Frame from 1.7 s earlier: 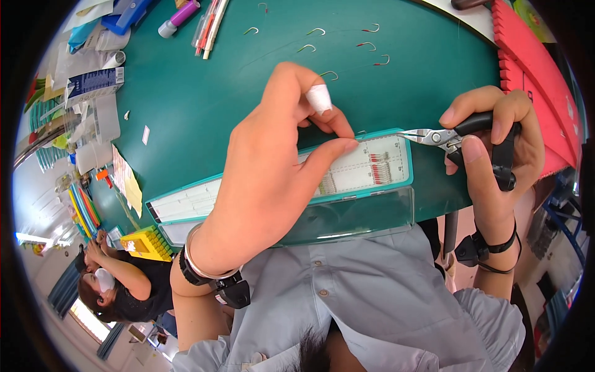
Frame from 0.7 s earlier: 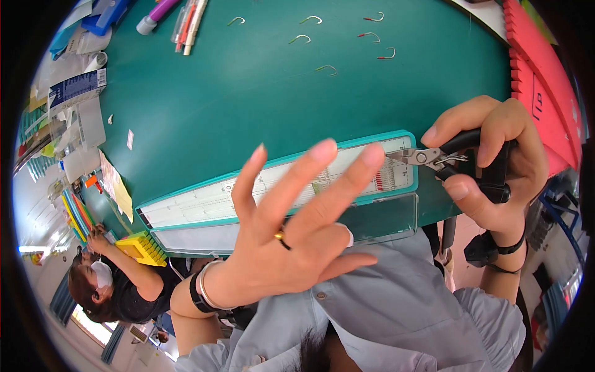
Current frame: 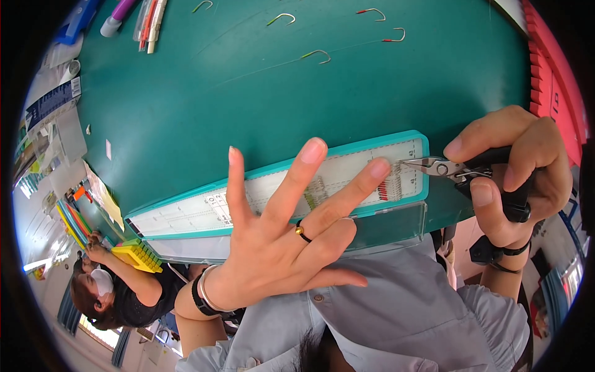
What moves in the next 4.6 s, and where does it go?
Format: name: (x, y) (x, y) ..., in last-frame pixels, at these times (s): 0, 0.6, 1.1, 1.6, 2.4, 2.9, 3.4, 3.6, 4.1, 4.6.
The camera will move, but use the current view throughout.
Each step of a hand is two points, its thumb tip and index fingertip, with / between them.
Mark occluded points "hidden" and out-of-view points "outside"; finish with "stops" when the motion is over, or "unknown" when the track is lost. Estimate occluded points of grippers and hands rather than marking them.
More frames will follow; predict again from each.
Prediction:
black-handled needle-nose pliers: (468, 171) (464, 167) (464, 166) (464, 167) (502, 123) (506, 111) (500, 105) (509, 101) (508, 88) (510, 80)
left hand: (366, 279)/(327, 226) (360, 280)/(303, 241) (363, 274)/(302, 244) (361, 270)/(304, 238) (120, 192)/(98, 190) (115, 187)/(103, 185) (124, 218)/(112, 214) (131, 227)/(120, 228) (117, 239)/(110, 244) (122, 228)/(117, 240)
right hand: (470, 187)/(509, 177) (462, 188)/(505, 173) (460, 191)/(505, 173) (466, 185)/(509, 170) (510, 137)/(522, 112) (515, 119)/(526, 105) (504, 94)/(526, 99) (501, 79)/(527, 93) (497, 67)/(526, 83) (511, 58)/(528, 74)

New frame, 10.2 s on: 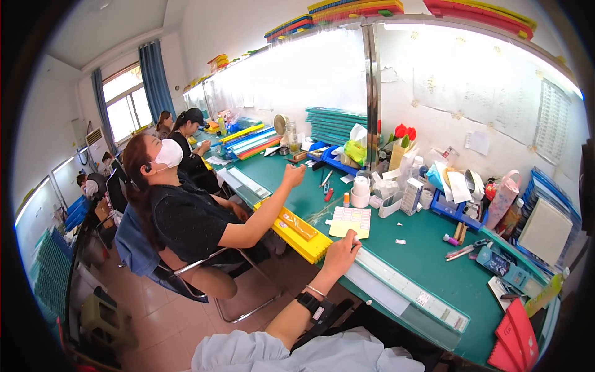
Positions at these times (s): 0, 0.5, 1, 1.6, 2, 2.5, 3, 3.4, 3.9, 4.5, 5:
black-handled needle-nose pliers: hidden hidden (499, 327) (488, 332) (487, 339) (485, 342) (483, 332) (466, 309) stops
green-shank fishing hook with line: hidden hidden hidden hidden hidden hidden hidden (441, 288) (452, 302) stops
red-shank fishing hook with line: hidden hidden hidden hidden hidden hidden hidden (455, 287) (459, 297) (458, 303) (458, 303)
left hand: (359, 246)/(354, 237) (358, 246)/(354, 238) (359, 245)/(359, 242) (349, 242)/(347, 238) (350, 244)/(347, 241) (351, 243)/(348, 237) (361, 253)/(360, 243) (417, 290)/(423, 279) (434, 306)/(442, 290) (437, 309)/(447, 293) (438, 309)/(447, 292)
right hand: (511, 343)/(519, 338) (525, 347)/(532, 342) (511, 322)/(509, 319) (500, 323)/(495, 323) (498, 330)/(494, 330) (499, 333)/(496, 332) (501, 322)/(494, 322) (461, 308)/(479, 305) (473, 305)/(482, 310) stops

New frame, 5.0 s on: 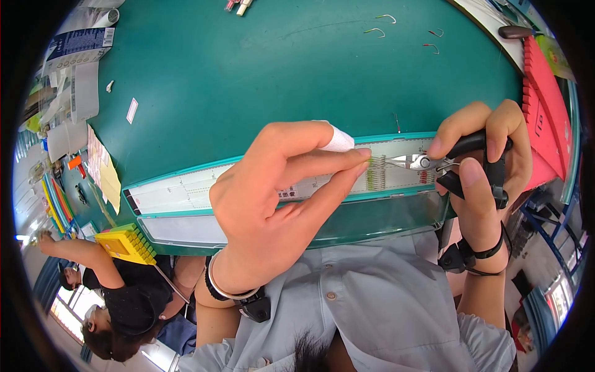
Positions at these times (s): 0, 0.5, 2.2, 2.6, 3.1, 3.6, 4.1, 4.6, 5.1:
black-handled needle-nose pliers: (448, 164) (445, 162) (437, 164) (433, 165) (437, 161) (494, 143) (494, 148) (490, 158) (483, 159)
red-shank fishing hook with line: (397, 122) (397, 122) (397, 122) (397, 122) (397, 122) (417, 109) (430, 127) (441, 145) (431, 153)
left hand: (343, 167)/(326, 130) (346, 166)/(327, 130) (344, 250)/(348, 193) (343, 250)/(355, 197) (344, 235)/(339, 194) (388, 104)/(427, 42) (399, 107)/(422, 45) (420, 161)/(429, 90) (387, 261)/(384, 209)
right hand: (471, 161)/(491, 142) (466, 153)/(487, 146) (450, 168)/(481, 156) (444, 172)/(478, 164) (444, 165)/(479, 152) (510, 137)/(523, 139) (506, 145)/(520, 138) (505, 161)/(517, 151) (494, 176)/(515, 154)

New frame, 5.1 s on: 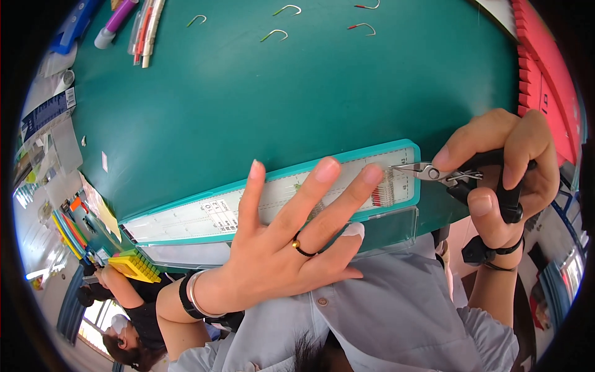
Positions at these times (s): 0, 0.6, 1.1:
left hand: (359, 276)/(339, 232) (359, 268)/(315, 248) (355, 255)/(326, 239)
right hand: (467, 206)/(506, 163) (459, 223)/(504, 189) (462, 198)/(506, 169)

